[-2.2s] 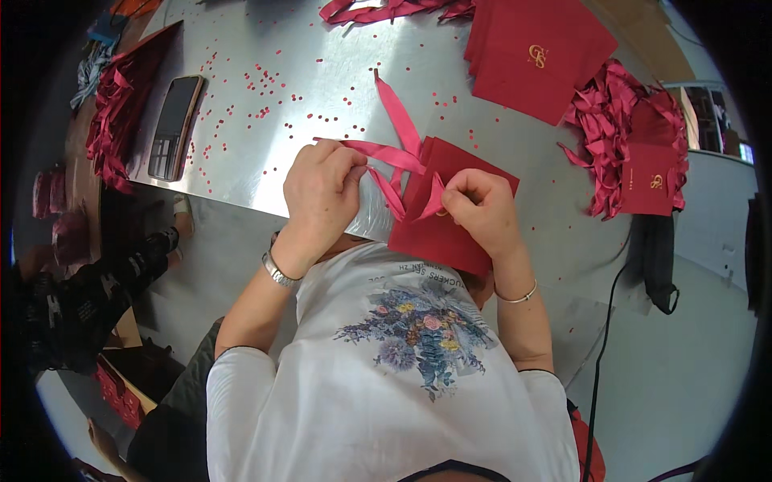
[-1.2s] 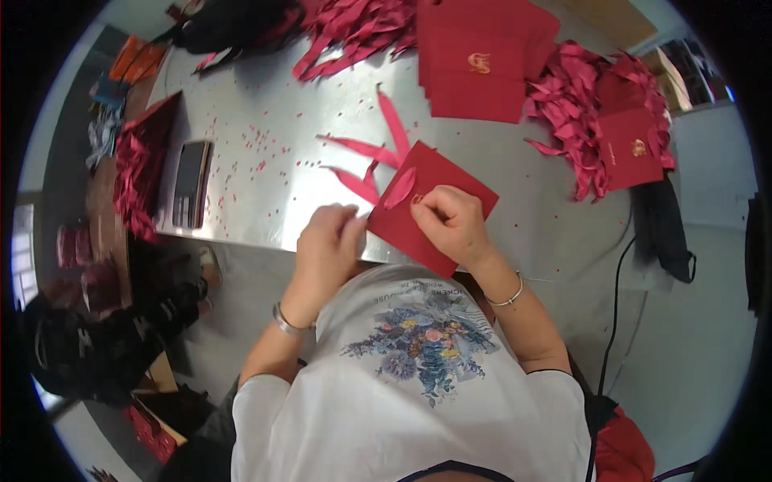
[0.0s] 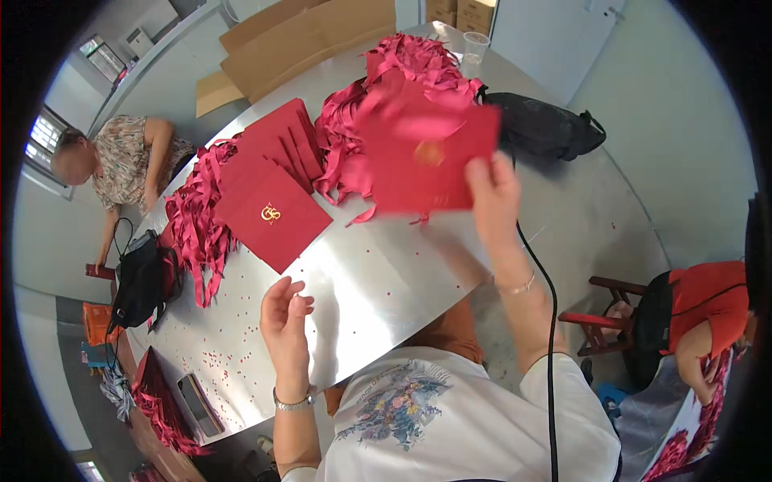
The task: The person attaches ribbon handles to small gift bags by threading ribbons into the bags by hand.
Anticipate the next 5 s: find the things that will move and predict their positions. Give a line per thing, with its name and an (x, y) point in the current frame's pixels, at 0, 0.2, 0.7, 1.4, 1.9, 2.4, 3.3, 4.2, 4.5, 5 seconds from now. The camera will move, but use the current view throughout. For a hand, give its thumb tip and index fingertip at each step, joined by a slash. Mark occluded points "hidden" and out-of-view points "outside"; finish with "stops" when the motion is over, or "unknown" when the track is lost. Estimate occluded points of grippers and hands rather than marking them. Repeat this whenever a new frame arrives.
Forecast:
red gift bag with gold logo: (431, 158) (439, 124) (438, 144) stops
pink satin ribbon: (422, 124) (437, 93) (451, 110) (451, 110) hidden hidden hidden hidden hidden hidden
red gift bag with gold logo: (276, 218) (276, 218) (276, 218) (301, 279) (326, 340) (327, 345) (330, 363) (335, 359) stops
pink satin ribbon: hidden hidden hidden (363, 236) (354, 263) (353, 267) (331, 287) (354, 310) (332, 326) (336, 327)
left hand: (298, 295)/(290, 279) (292, 310)/(287, 297) (257, 247)/(245, 232) (273, 274)/(268, 259) (318, 318)/(310, 306) (322, 326)/(318, 308) (318, 331)/(329, 328) (287, 340)/(288, 341) (269, 349)/(269, 343) (318, 368)/(310, 361)
right hand: (468, 164)/(462, 159) (466, 134)/(471, 124) (464, 171)/(475, 148) (362, 306)/(362, 300) (330, 312)/(332, 306) (325, 310)/(329, 305) (328, 337)/(328, 332) (348, 347)/(329, 315) (345, 348)/(330, 315) (352, 335)/(337, 316)

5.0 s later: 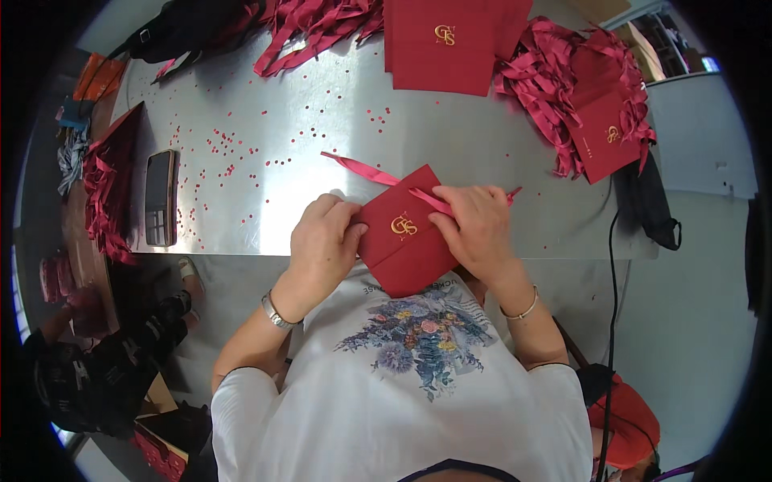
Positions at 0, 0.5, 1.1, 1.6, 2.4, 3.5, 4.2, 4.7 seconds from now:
red gift bag with gold logo: (408, 233) (401, 212) (404, 203) (411, 206) (414, 223) (420, 211) (414, 210) (409, 219)
pink satin ribbon: (425, 198) (424, 179) (420, 164) (424, 163) (411, 179) (411, 179) (417, 181) (409, 213)
left hand: (360, 228)/(358, 213) (347, 206)/(338, 199) (348, 195)/(341, 189) (357, 201)/(354, 194) (371, 232)/(366, 216) (355, 226)/(364, 215) (352, 223)/(357, 216) (353, 223)/(356, 221)
right hand: (432, 217)/(439, 189) (513, 268)/(516, 242) (480, 249)/(469, 239) (448, 246)/(452, 241) (390, 225)/(395, 220) (381, 228)/(391, 233) (386, 244)/(383, 233) (425, 220)/(432, 214)

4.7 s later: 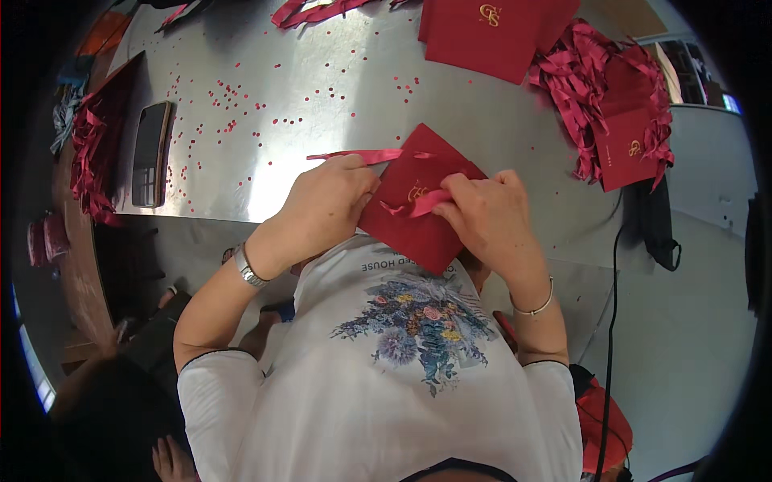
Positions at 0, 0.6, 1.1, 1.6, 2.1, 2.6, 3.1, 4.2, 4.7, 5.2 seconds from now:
red gift bag with gold logo: (425, 199) (425, 189) (423, 186) (422, 186) (420, 188) (418, 192) (428, 187) (429, 173) (408, 185) (411, 196)
pink satin ribbon: (425, 193) (442, 178) (391, 162) (392, 162) (381, 162) (368, 171) (377, 166) (408, 77) (403, 85) (402, 95)
pink satin ribbon: hidden hidden hidden hidden hidden hidden hidden (529, 85) (521, 132) (511, 140)
left hand: (362, 196)/(365, 194) (349, 175)/(355, 171) (331, 116)/(336, 102) (348, 133)/(346, 127) (338, 98)/(339, 91) (401, 138)/(402, 115) (402, 134)/(412, 120) (409, 135)/(414, 113) (404, 144)/(397, 128) (407, 149)/(406, 141)
right hand: (440, 202)/(450, 197) (424, 231)/(453, 168) (424, 230)/(441, 173) (423, 230)/(432, 183) (422, 231)/(428, 185) (410, 232)/(418, 192) (521, 118)/(539, 94) (529, 116)/(527, 108) (438, 144)/(444, 139) (422, 145)/(430, 148)

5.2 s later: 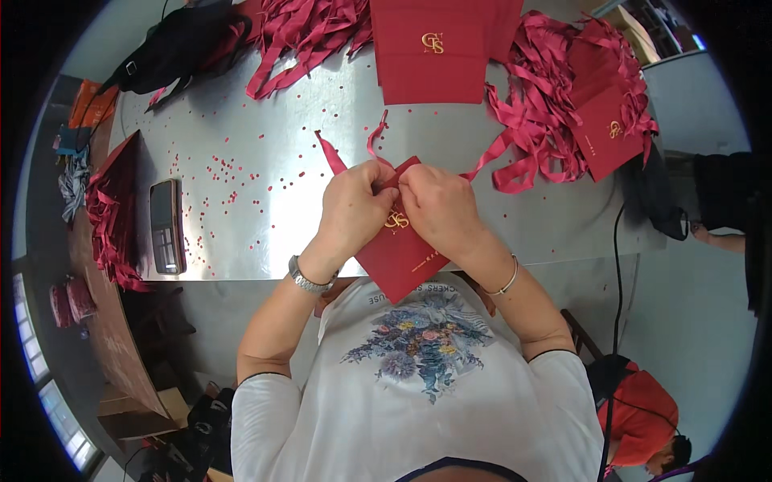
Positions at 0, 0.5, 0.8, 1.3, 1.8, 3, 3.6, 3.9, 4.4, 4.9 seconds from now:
red gift bag with gold logo: (404, 233) (401, 232) (403, 234) (407, 222) (413, 222) (379, 202) (427, 221) (419, 228) (427, 227) (420, 211)
pink satin ribbon: (376, 141) (376, 139) (375, 141) (364, 135) (367, 140) (349, 121) (418, 132) (408, 139) (408, 143) (384, 132)
pink satin ribbon: (485, 159) (485, 163) (486, 163) (409, 188) (407, 188) (446, 176) (432, 168) (418, 172) (416, 172) (400, 161)
left hand: (392, 190)/(390, 182) (382, 182)/(389, 174) (392, 188)/(400, 182) (351, 175)/(354, 173) (363, 235)/(356, 219) (327, 198)/(326, 193) (371, 206)/(376, 187) (370, 218)/(374, 199) (373, 217)/(377, 200) (369, 207)/(379, 197)
right hand: (404, 184)/(412, 185) (395, 188)/(406, 175) (397, 195)/(407, 178) (397, 199)/(411, 169) (400, 200)/(410, 176) (473, 237)/(471, 221) (410, 212)/(412, 202) (396, 215)/(400, 212) (390, 215)/(396, 215) (384, 212)/(386, 199)

